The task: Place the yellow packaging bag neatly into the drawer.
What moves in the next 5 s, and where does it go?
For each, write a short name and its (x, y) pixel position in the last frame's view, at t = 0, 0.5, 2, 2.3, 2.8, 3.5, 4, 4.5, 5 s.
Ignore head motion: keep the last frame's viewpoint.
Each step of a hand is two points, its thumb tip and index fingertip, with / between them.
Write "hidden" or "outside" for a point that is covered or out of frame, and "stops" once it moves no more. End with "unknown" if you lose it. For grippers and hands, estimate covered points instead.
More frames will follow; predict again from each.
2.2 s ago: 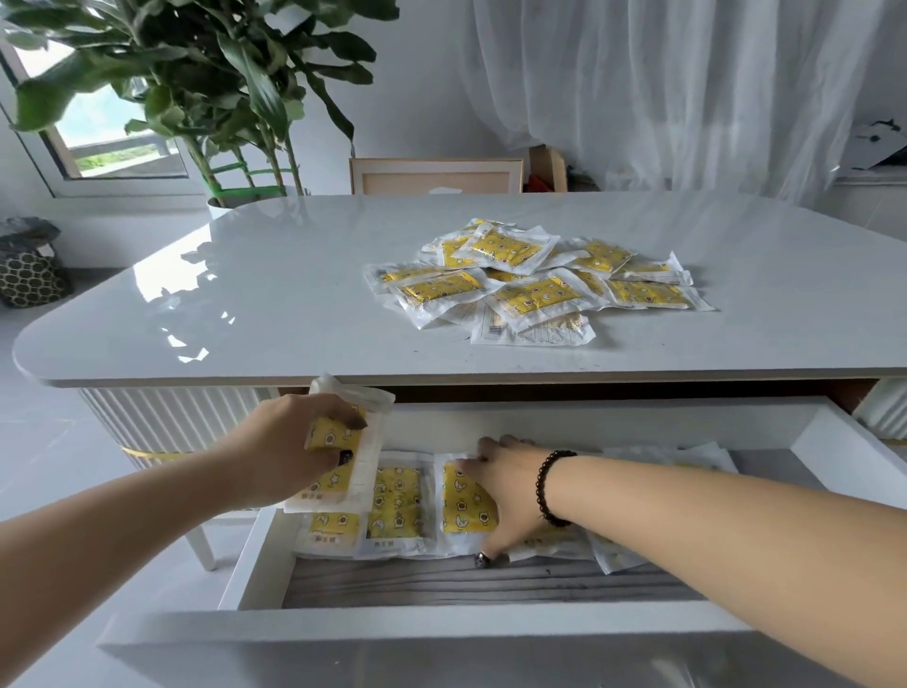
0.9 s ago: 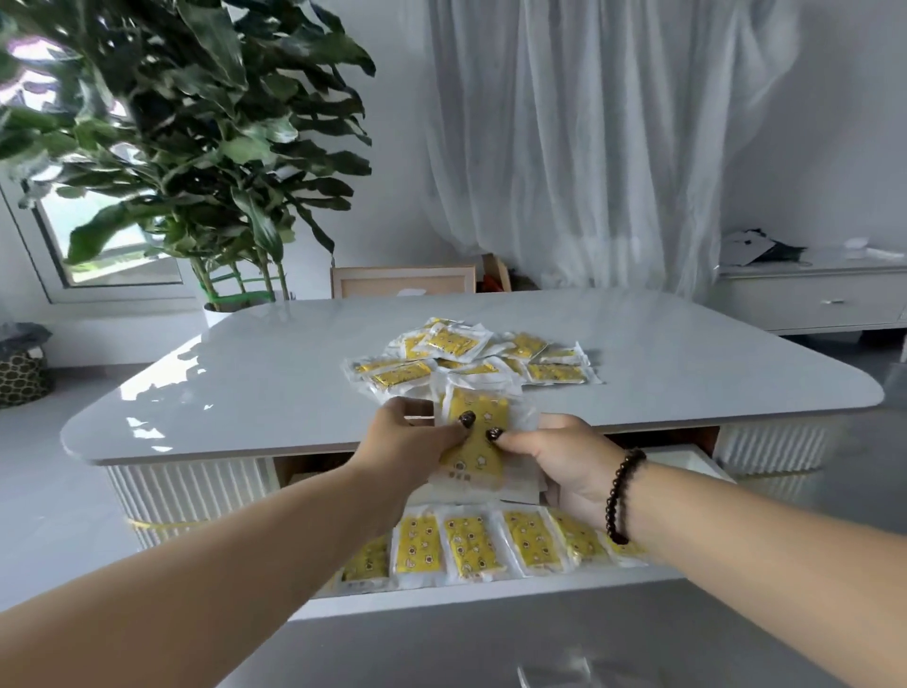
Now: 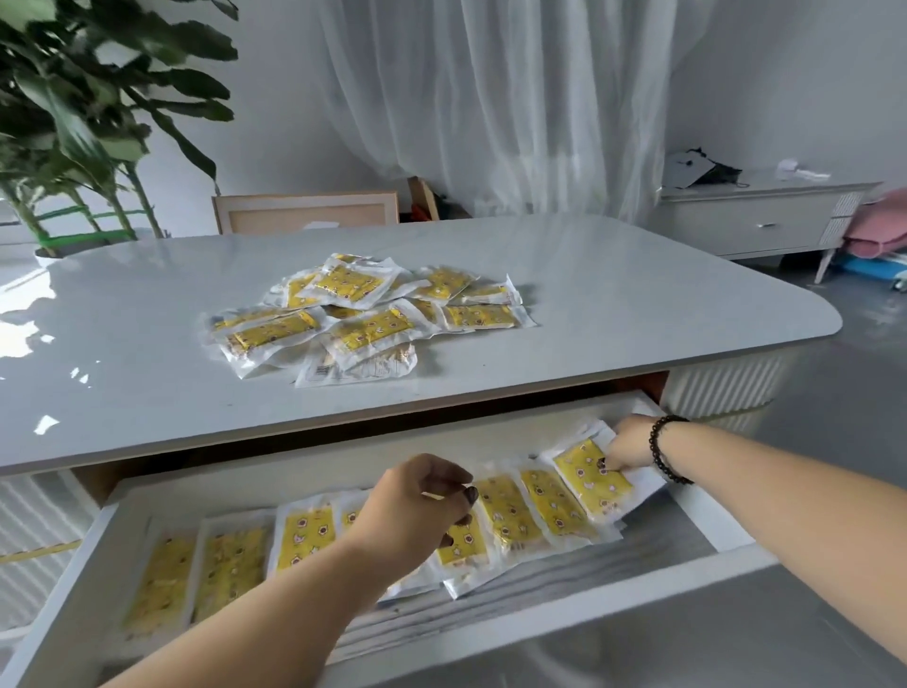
yellow packet with clear edges: (272, 332) (272, 332) (264, 300) (249, 304) (249, 297) (267, 298) (278, 353) (275, 344) (265, 365)
yellow packet with clear edges: (374, 331) (374, 331) (364, 341) (375, 346) (392, 302) (379, 279) (336, 310) (356, 320) (319, 335)
left hand: (464, 493)/(469, 480) (436, 490)/(454, 476) (224, 290)/(232, 289) (230, 294)/(231, 310) (243, 311)/(227, 290) (253, 289)/(236, 280) (274, 368)/(275, 312) (257, 362)/(254, 315) (290, 365)/(274, 317)
right hand: (597, 459)/(615, 453) (608, 460)/(634, 459) (360, 336)/(419, 300) (367, 338)/(435, 299) (390, 290)/(418, 287) (404, 262)/(405, 246) (344, 273)/(317, 272) (367, 327)/(366, 279) (343, 327)/(366, 273)

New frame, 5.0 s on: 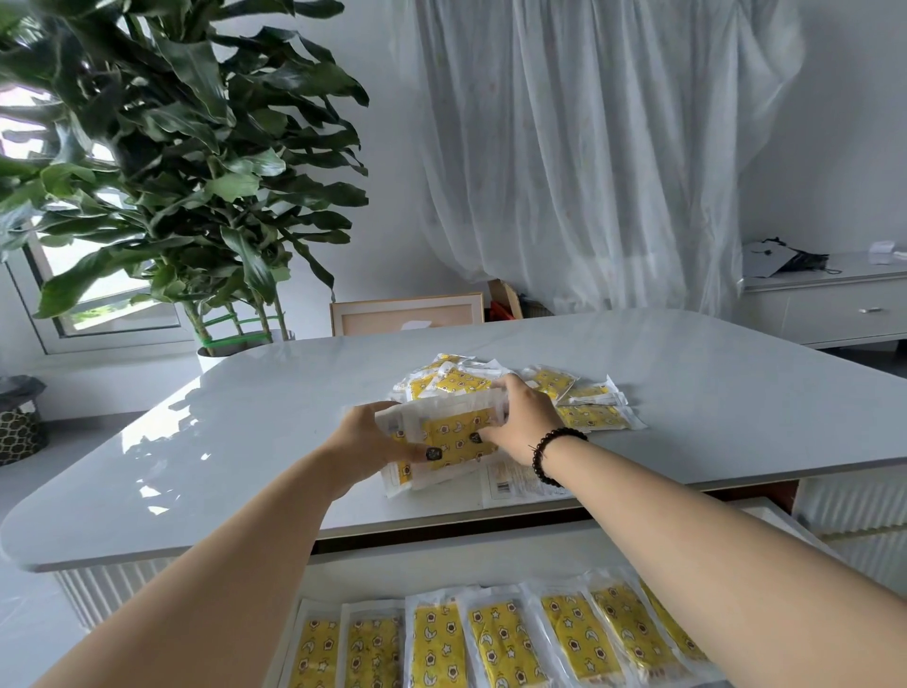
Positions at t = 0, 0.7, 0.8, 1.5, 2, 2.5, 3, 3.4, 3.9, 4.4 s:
yellow packet with clear edges: (411, 461) (416, 462) (419, 447) (347, 406) (330, 420) (295, 437) (336, 437) (383, 432) (355, 435) (366, 445)
yellow packet with clear edges: (456, 436) (434, 445) (429, 439) (352, 403) (333, 418) (298, 436) (338, 436) (385, 431) (356, 432) (369, 444)
yellow packet with clear edges: (519, 482) (519, 482) (519, 482) (519, 424) (505, 429) (490, 434) (476, 440) (483, 453) (488, 395) (444, 384)
yellow packet with clear edges: (420, 447) (420, 447) (420, 447) (420, 447) (394, 444) (388, 443) (401, 371) (415, 380) (379, 391) (388, 409)
left hand: (438, 464)/(415, 418) (429, 452)/(422, 416) (423, 448)/(410, 420) (357, 406)/(341, 393) (340, 422)/(323, 406) (287, 436)/(254, 376) (311, 430)/(348, 424) (394, 395)/(401, 410) (371, 397)/(366, 399) (387, 411)/(390, 409)
right hand: (476, 429)/(492, 381) (464, 434)/(464, 415) (472, 443)/(477, 415) (548, 418)/(487, 387) (417, 457)/(440, 450) (459, 438)/(449, 447) (470, 376)/(461, 380) (471, 393)/(460, 390) (506, 388)/(497, 340) (466, 384)/(462, 355)

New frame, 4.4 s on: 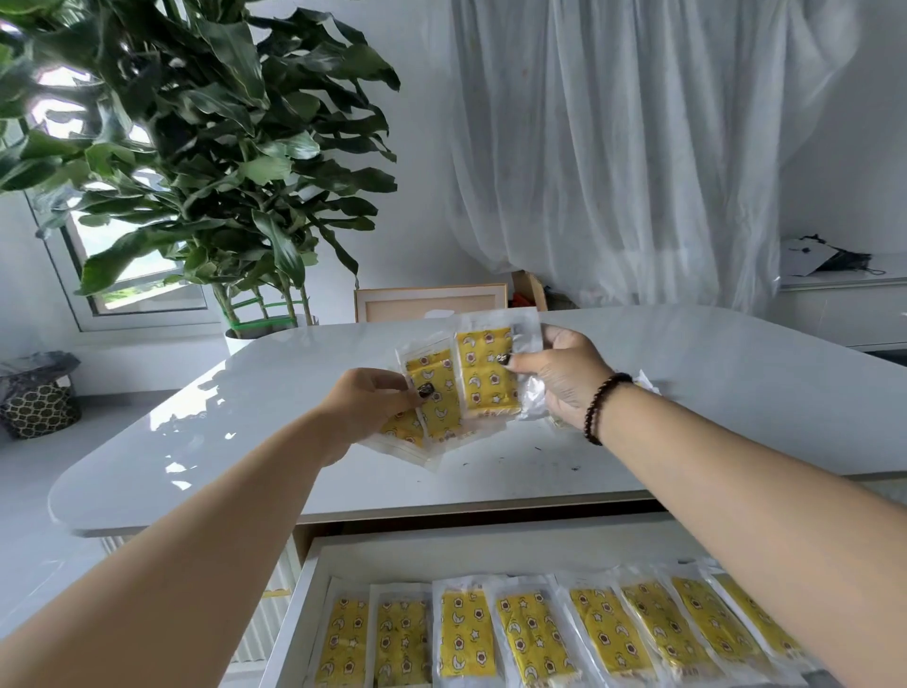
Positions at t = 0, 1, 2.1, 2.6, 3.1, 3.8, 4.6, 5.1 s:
yellow packet with clear edges: (401, 430) (425, 456) (491, 423) (593, 528) (609, 557) (547, 557) (456, 517) (435, 571)
yellow packet with clear edges: (404, 428) (428, 455) (494, 422) (598, 527) (614, 557) (551, 557) (457, 522) (435, 576)
yellow packet with clear edges: (492, 370) (479, 433) (588, 386) (817, 584) (808, 591) (845, 638) hidden hidden
yellow packet with clear edges: (434, 393) (476, 433) (587, 385) (815, 584) (806, 591) (842, 637) hidden hidden
left hand: (423, 396)/(425, 395) (451, 431)/(447, 410) (471, 417)/(505, 406) (575, 518)/(613, 512) (597, 553)/(630, 549) (546, 544)/(576, 527) (417, 534)/(394, 483) (402, 525)/(396, 513)
right hand: (503, 372)/(500, 343) (471, 437)/(480, 400) (586, 394)/(569, 374) (802, 580)/(821, 575) (812, 573)/(813, 580) (761, 588)/(748, 579) (489, 508)/(477, 484) (458, 581)/(469, 520)

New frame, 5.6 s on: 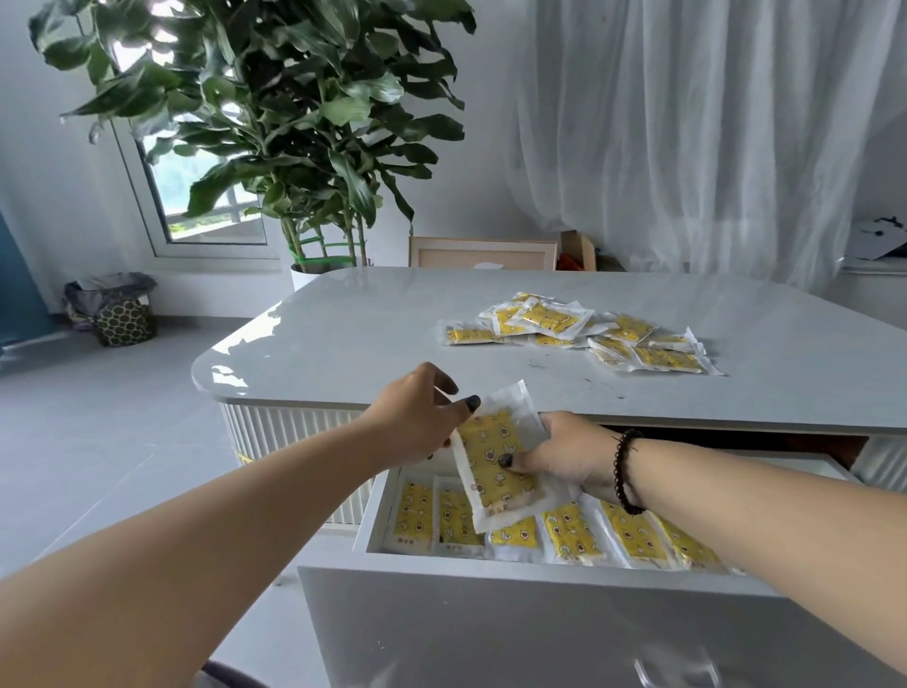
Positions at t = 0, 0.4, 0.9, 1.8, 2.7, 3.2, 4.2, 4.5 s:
yellow packet with clear edges: (499, 460) (484, 494) (474, 509) hidden hidden hidden hidden hidden
yellow packet with clear edges: (499, 460) (483, 494) (474, 509) stops
yellow packet with clear edges: (669, 360) (669, 360) (669, 360) (661, 358) (637, 365) (587, 371) (536, 341) (538, 341)
yellow packet with clear edges: (672, 342) (672, 342) (672, 342) (672, 342) hidden hidden (613, 344) (613, 327)
left hand: (477, 396)/(457, 392) (462, 423)/(449, 407) (456, 435)/(455, 423) (566, 397)/(552, 377) (586, 351)/(575, 341) (599, 369)/(567, 342) (539, 329)/(513, 322) (542, 331)/(517, 323)
right hand: (503, 468)/(499, 456) (489, 483)/(504, 486) (478, 504)/(509, 479) (659, 385)/(662, 391) (648, 373)/(675, 365) (626, 355)/(630, 335) (628, 357)/(649, 341) (656, 339)/(654, 343)

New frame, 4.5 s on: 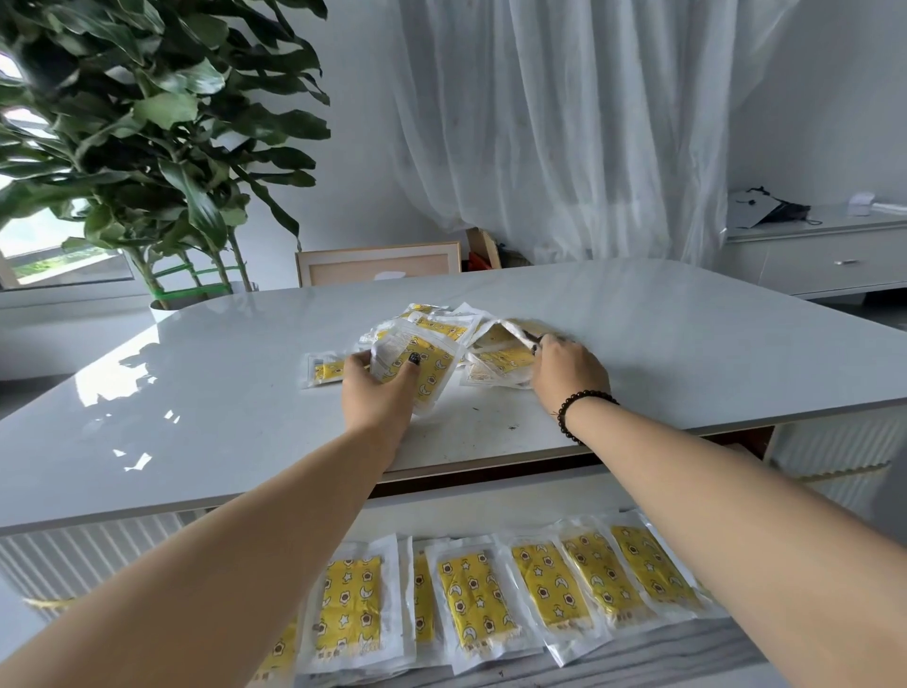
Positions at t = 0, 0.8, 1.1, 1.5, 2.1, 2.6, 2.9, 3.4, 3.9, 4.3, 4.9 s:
yellow packet with clear edges: (421, 365) (440, 374) (443, 376) (442, 367) (441, 393) (438, 403) (429, 388) (433, 385) (430, 387) (448, 398) (429, 375)
yellow packet with clear edges: (505, 336) (516, 367) (508, 384) (538, 341) (491, 356) (453, 364) (434, 355) (436, 352) (434, 352) (446, 365) (410, 353)
left hand: (412, 358)/(381, 352) (427, 368)/(406, 329) (435, 371)/(413, 334) (430, 371)/(396, 323) (459, 360)/(428, 354) (450, 382)/(433, 358) (438, 379)/(398, 348) (438, 380)/(398, 339) (438, 383)/(399, 344) (451, 392)/(416, 347) (415, 366)/(375, 344)
right hand: (549, 346)/(549, 349) (560, 362)/(528, 350) (539, 346)/(528, 360) (555, 336)/(562, 297) (530, 349)/(521, 315) (483, 376)/(499, 350) (462, 375)/(496, 349) (460, 383)/(458, 368) (474, 369)/(463, 353) (474, 325)/(473, 335) (485, 387)/(503, 357)

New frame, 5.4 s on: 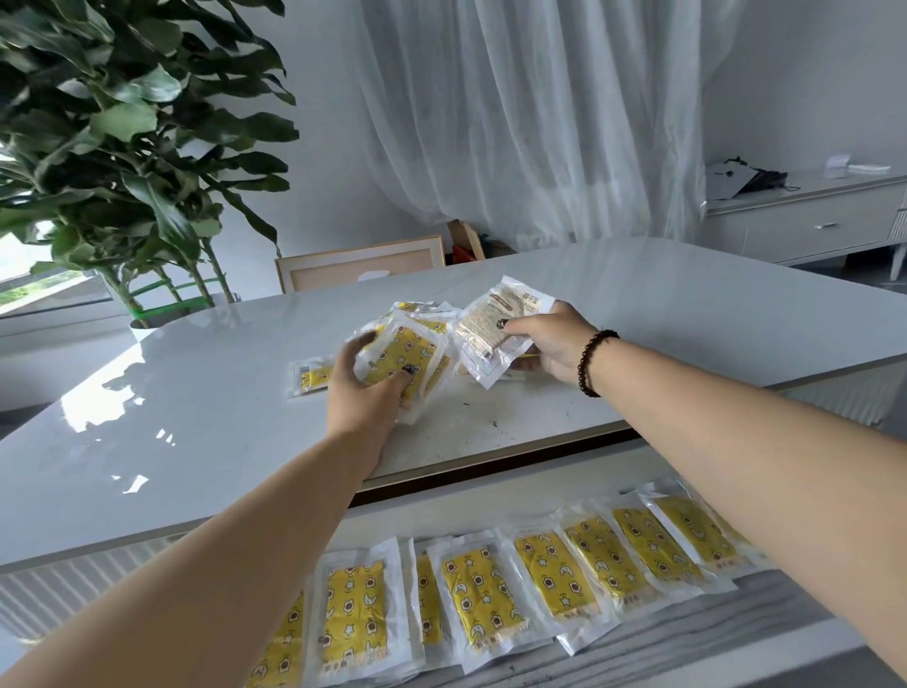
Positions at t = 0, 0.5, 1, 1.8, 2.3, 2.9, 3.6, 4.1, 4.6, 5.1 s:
yellow packet with clear edges: (425, 372) (409, 391) (413, 398) (421, 398) (423, 396) (438, 416) (444, 408) (411, 370) (410, 398) (406, 391)
yellow packet with clear edges: (401, 362) (397, 374) (402, 381) (412, 381) (417, 381) (438, 409) (440, 401) (411, 365) (410, 398) (406, 391)
yellow packet with clear edges: (496, 326) (442, 358) (442, 366) (447, 374) (446, 372) (454, 408) (447, 397) (410, 361) (412, 396) (407, 389)
yellow packet with clear edges: (534, 329) (534, 329) (529, 345) (534, 351) (501, 288) (457, 385) (449, 352) (502, 325) (509, 369) (499, 377)
left hand: (408, 374)/(386, 332) (390, 355)/(417, 364) (412, 374)/(415, 372) (414, 371)/(418, 370) (410, 366)/(416, 366) (445, 373)/(443, 382) (451, 396)/(438, 380) (411, 385)/(403, 352) (391, 407)/(390, 384) (392, 392)/(385, 373)
right hand: (501, 332)/(499, 314) (462, 365)/(440, 354) (502, 368)/(514, 341) (525, 360)/(556, 332) (503, 296)/(516, 283) (462, 371)/(480, 366) (459, 365)/(471, 344) (495, 327)/(507, 314) (517, 372)/(506, 369) (515, 366)/(510, 364)

